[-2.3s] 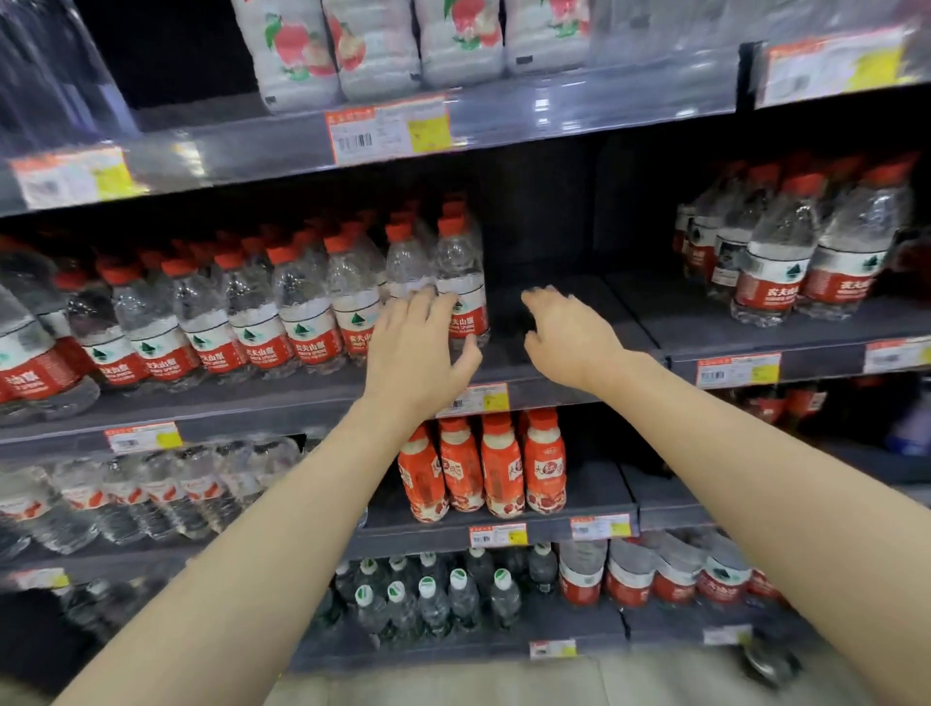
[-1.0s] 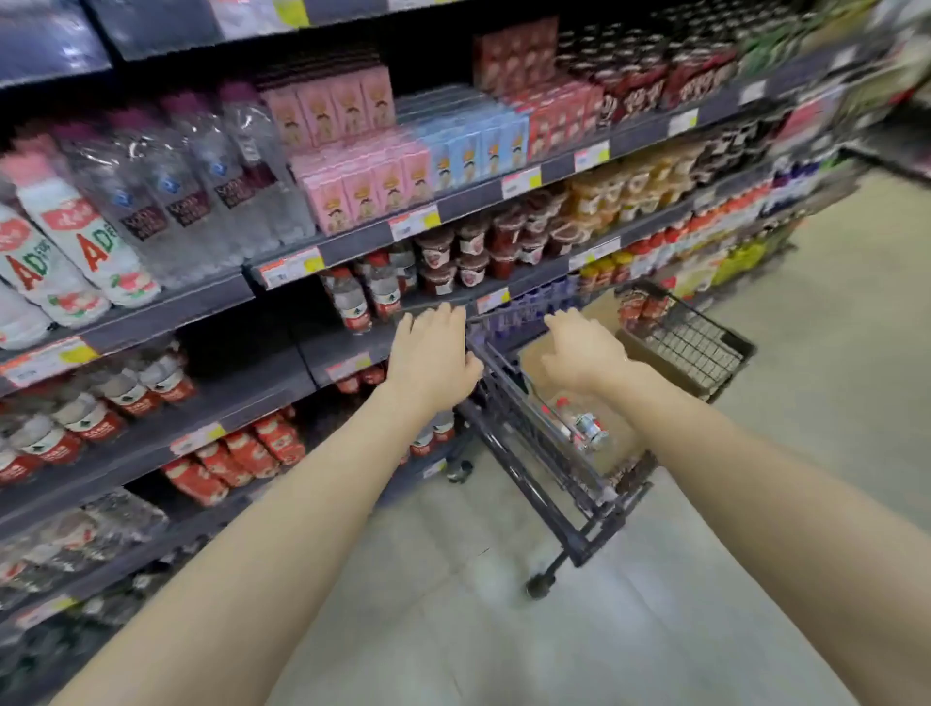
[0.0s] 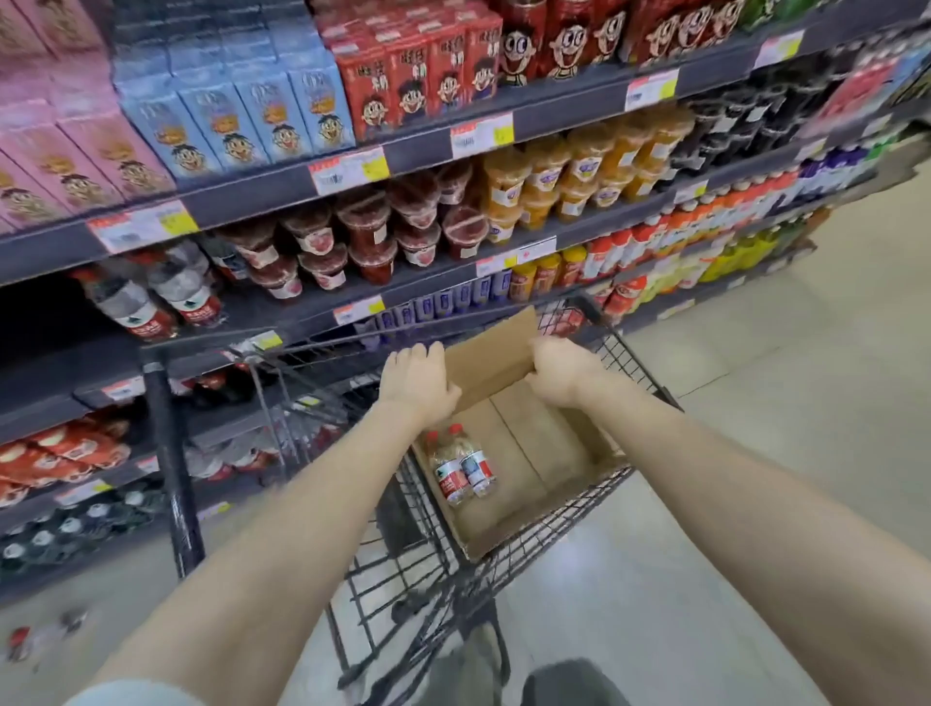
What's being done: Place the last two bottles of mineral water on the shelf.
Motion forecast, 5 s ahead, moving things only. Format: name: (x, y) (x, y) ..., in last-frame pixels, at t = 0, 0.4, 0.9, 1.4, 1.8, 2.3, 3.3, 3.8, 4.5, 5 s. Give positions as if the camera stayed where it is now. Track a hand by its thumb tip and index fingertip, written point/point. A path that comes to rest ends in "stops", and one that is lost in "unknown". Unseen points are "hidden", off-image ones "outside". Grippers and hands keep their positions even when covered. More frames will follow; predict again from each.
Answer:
small red-capped water bottle: (447, 469) (447, 469) (447, 469) (441, 454) (454, 455) (463, 458) (427, 380) (218, 527) hidden hidden
small red-capped water bottle: (473, 461) (473, 461) (473, 461) (471, 458) (481, 445) (494, 431) (489, 337) (370, 362) hidden outside
left hand: (454, 381)/(434, 349) (457, 399)/(433, 390) (461, 432)/(440, 434) (455, 457)/(433, 453) (456, 453)/(439, 450) (477, 450)/(450, 448) (452, 379)/(403, 346) (260, 488)/(130, 475) unknown
right hand: (528, 374)/(532, 362) (502, 387)/(502, 379) (482, 415)/(488, 417) (468, 460)/(470, 456) (473, 454)/(477, 443) (488, 442)/(490, 418) (481, 363)/(471, 311) (343, 421)/(314, 275) unknown

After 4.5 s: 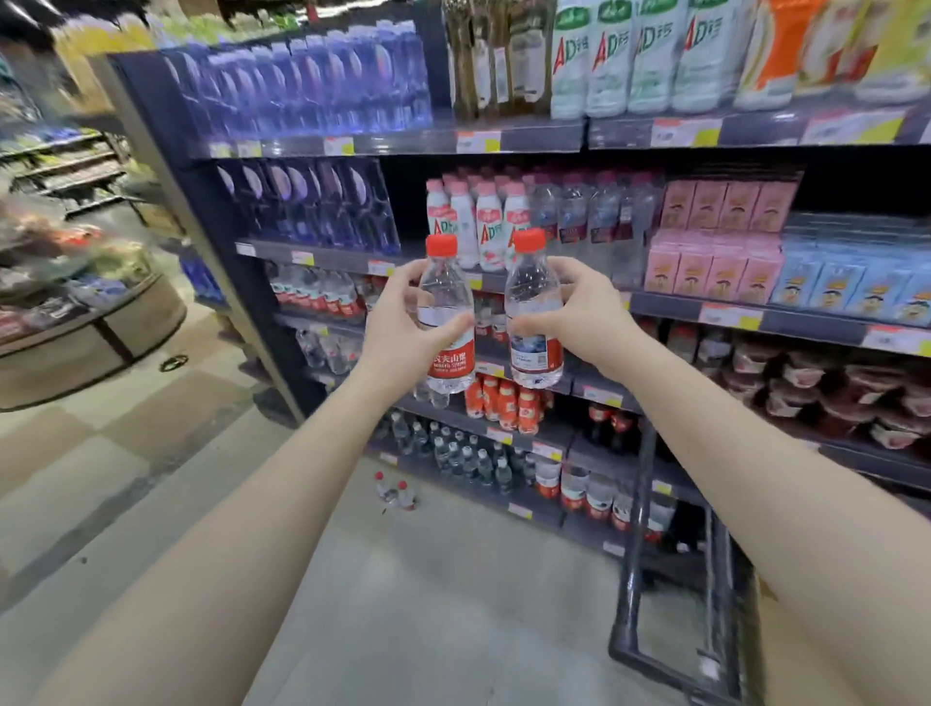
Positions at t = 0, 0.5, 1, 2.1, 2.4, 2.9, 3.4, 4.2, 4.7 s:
small red-capped water bottle: (445, 314) (362, 289) (378, 281) (466, 352) (466, 359) (480, 345) (481, 338) stops
small red-capped water bottle: (534, 309) (439, 290) (428, 278) (492, 353) (506, 348) (528, 320) (538, 307) (546, 295) (549, 292)
left hand: (467, 312)/(427, 262) (378, 286)/(355, 248) (390, 280)/(376, 250) (476, 352)/(473, 328) (476, 358)/(471, 333) (490, 341)/(482, 322) (489, 340)/(486, 312) stops
right hand: (504, 321)/(536, 258) (415, 299)/(455, 248) (407, 287)/(443, 251) (484, 360)/(494, 334) (499, 355)/(508, 334) (516, 328)/(533, 301) (526, 314)/(544, 292) (535, 302)/(552, 285) (538, 299)/(556, 281)

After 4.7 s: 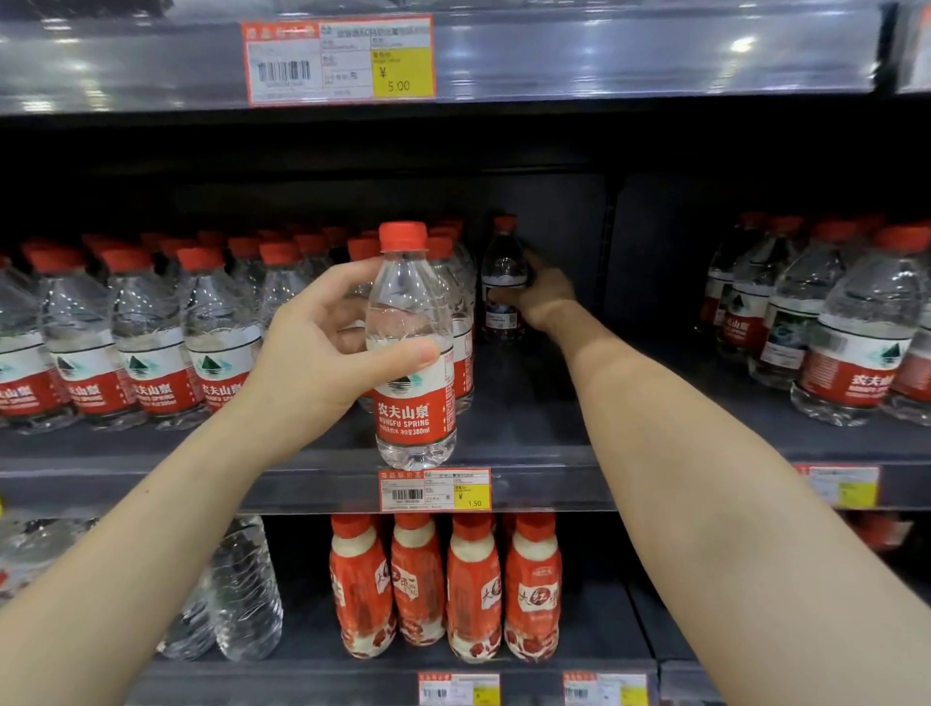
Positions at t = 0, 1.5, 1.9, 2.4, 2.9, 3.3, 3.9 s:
small red-capped water bottle: (410, 346) (533, 328) (518, 316) (506, 294) (505, 295) (504, 295) (505, 304)
left hand: (436, 349)/(411, 260) (470, 342)/(450, 239) (444, 367)/(418, 290) (422, 371)/(412, 309) (422, 372)/(416, 312) (414, 367)/(410, 312) (442, 411)/(427, 362)
right hand: (489, 295)/(512, 257) (514, 346)/(528, 283) (500, 336)/(518, 275) (484, 315)/(511, 271) (490, 319)/(511, 270) (489, 320)/(515, 278) (567, 357)/(555, 316)

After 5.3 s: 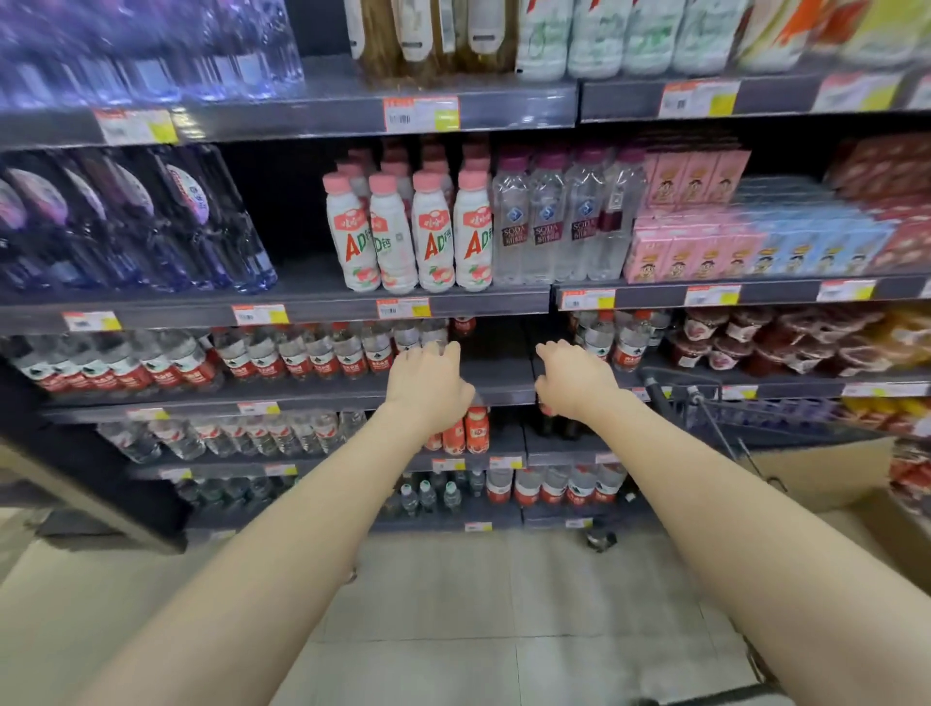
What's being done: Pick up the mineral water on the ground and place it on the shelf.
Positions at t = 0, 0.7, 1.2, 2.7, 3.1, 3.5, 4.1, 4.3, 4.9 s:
small red-capped water bottle: hidden (307, 570) (307, 570) (307, 570) (305, 568) (286, 555) (220, 471) (202, 460) (245, 405)
small red-capped water bottle: hidden (342, 567) (342, 567) (342, 567) (340, 565) (329, 551) (285, 464) (269, 448) (309, 400)
left hand: (457, 380)/(446, 358) (263, 510)/(244, 497) (175, 505)/(164, 493) (307, 585)/(289, 568) (318, 578)/(310, 566) (300, 568)/(290, 556) (239, 489)/(235, 471) (224, 475)/(224, 456) (284, 414)/(277, 382)
right hand: (546, 376)/(546, 366) (389, 437)/(388, 432) (278, 480)/(287, 475) (340, 578)/(360, 553) (336, 580)/(343, 560) (320, 566)/(333, 547) (280, 477)/(297, 459) (277, 462)/(288, 455) (313, 398)/(332, 368)

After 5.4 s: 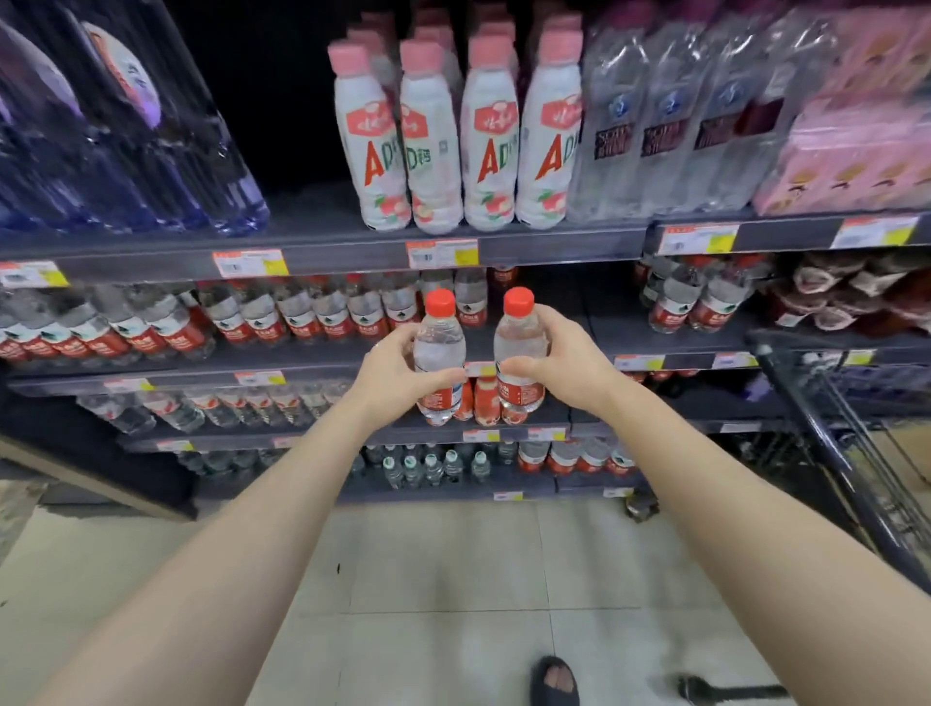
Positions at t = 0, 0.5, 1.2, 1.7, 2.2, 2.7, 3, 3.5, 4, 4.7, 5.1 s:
small red-capped water bottle: (439, 357) (448, 349) (455, 369) (465, 349) (468, 340) (467, 337) (473, 333) (498, 322) (511, 309) (510, 292) (510, 292)
small red-capped water bottle: (519, 351) (519, 382) (526, 452) (521, 380) (514, 367) (510, 369) (511, 409) stops
left hand: (464, 375)/(443, 337) (468, 354)/(449, 336) (479, 377)/(456, 346) (487, 356)/(472, 328) (485, 348)/(470, 316) (484, 345)/(470, 316) (489, 341)/(474, 315) (515, 325)/(500, 309) (476, 321)/(462, 294) stops
right hand: (501, 365)/(509, 316) (504, 354)/(516, 320) (499, 333)/(509, 312) (501, 297)/(514, 265) (492, 284)/(512, 241) (493, 275)/(516, 235) (517, 282)/(523, 255) (492, 344)/(502, 309) (503, 327)/(516, 289) (502, 308)/(523, 268) (503, 309)/(524, 272)

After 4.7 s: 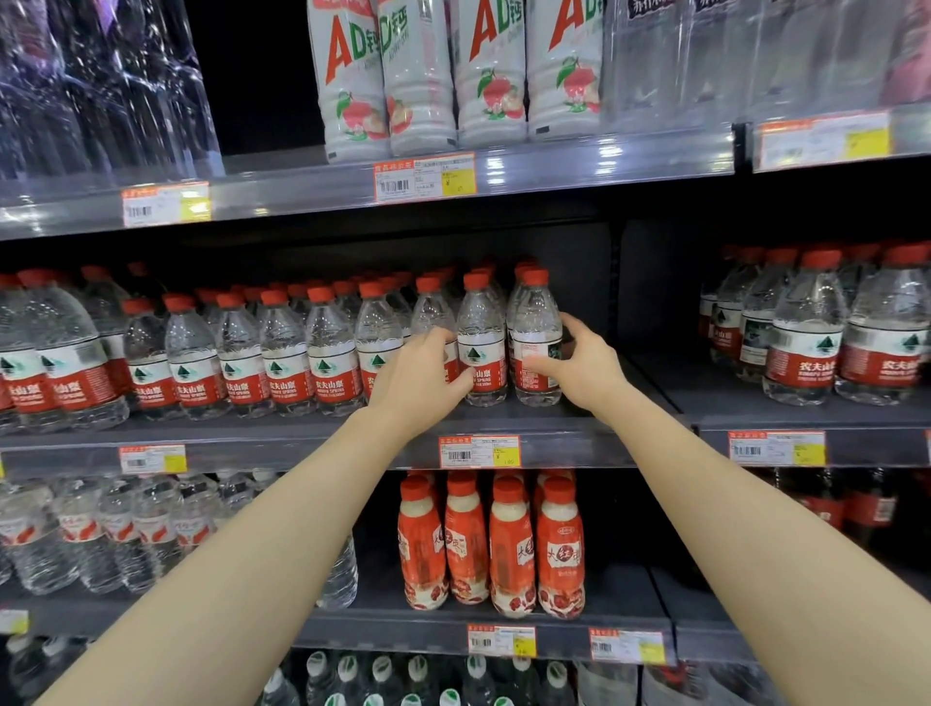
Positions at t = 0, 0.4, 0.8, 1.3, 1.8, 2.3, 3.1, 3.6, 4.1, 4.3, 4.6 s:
left hand: (470, 362)/(449, 329) (480, 365)/(459, 328) (481, 353)/(459, 319) (482, 333)/(454, 295) (492, 333)/(453, 305) (497, 339)/(453, 308) (504, 331)/(475, 333) (499, 337)/(463, 342) (503, 333)/(466, 337) stops
right hand: (524, 356)/(552, 309) (527, 358)/(554, 316) (518, 363)/(546, 330) (504, 325)/(542, 305) (520, 340)/(541, 308) (519, 351)/(544, 312) stops

